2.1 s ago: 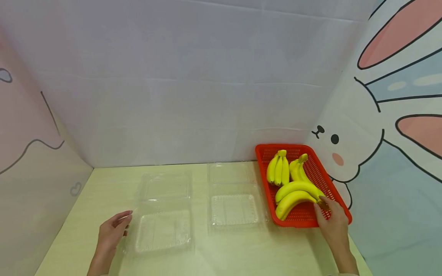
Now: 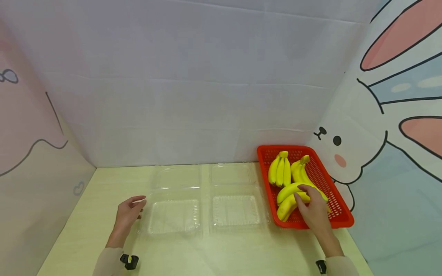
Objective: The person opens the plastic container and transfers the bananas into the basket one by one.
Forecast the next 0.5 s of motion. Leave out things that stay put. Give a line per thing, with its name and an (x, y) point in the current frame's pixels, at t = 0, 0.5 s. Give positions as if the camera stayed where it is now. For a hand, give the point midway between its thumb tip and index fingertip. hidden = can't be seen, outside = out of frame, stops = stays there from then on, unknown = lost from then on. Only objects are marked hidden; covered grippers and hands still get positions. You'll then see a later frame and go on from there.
right hand: (296, 191) (288, 187)

